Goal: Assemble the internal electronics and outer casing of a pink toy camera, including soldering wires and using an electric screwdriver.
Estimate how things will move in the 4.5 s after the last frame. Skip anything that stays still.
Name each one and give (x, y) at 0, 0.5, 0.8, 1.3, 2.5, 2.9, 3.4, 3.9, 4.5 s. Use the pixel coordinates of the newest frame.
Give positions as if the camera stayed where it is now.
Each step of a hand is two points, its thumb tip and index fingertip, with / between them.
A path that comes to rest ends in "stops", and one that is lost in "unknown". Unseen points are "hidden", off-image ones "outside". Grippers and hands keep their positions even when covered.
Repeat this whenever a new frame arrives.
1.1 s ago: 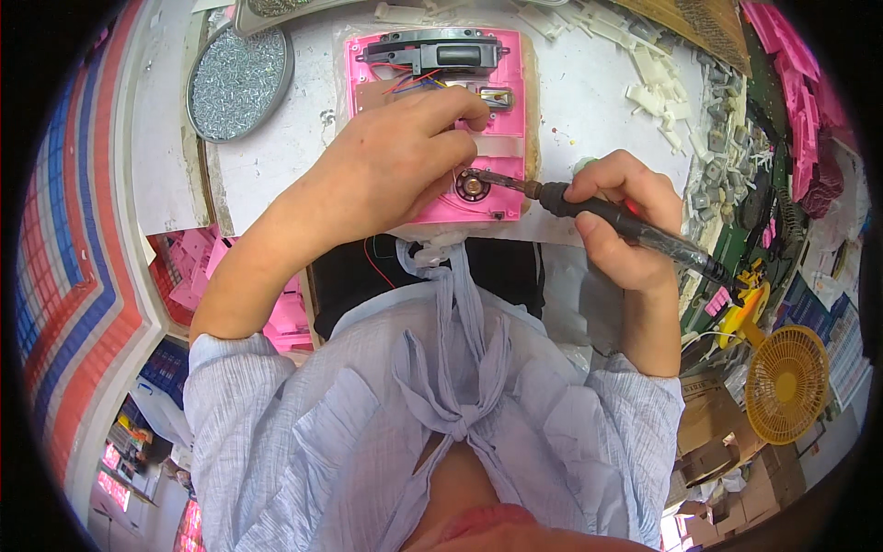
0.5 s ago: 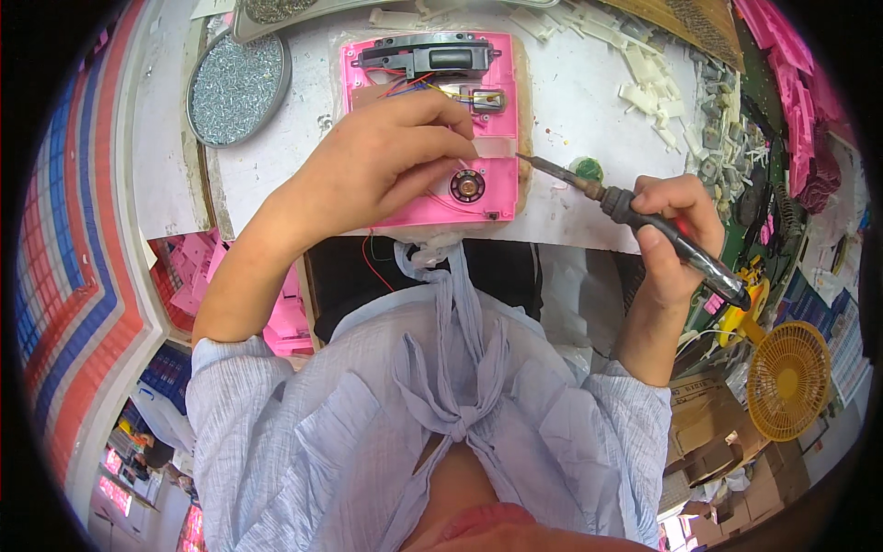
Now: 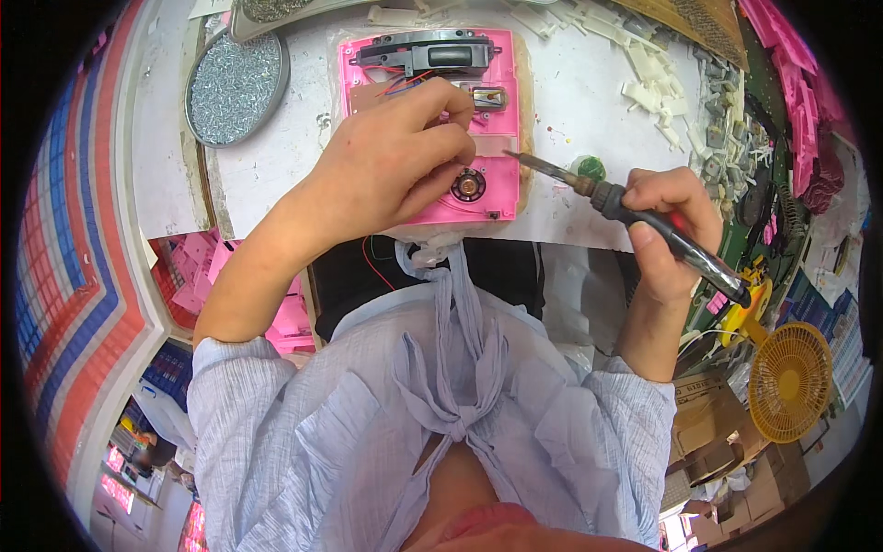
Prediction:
black soldering iron: (635, 217) (603, 218) (599, 217) (755, 276) hidden hidden hidden hidden hidden
left hand: (445, 168)/(458, 154) (451, 168)/(454, 155) (443, 170)/(458, 155) (430, 167)/(437, 147) (405, 158)/(427, 138) (443, 124)/(452, 99) (462, 104)/(468, 77) (459, 85)/(460, 57) (469, 76)/(493, 43)
right hand: (631, 233)/(632, 190) (584, 228)/(582, 197) (583, 224)/(576, 196) (761, 285)/(763, 265) (520, 121)/(532, 110) (489, 95)/(525, 98) (492, 102)/(507, 96) (736, 34)/(748, 41) unknown

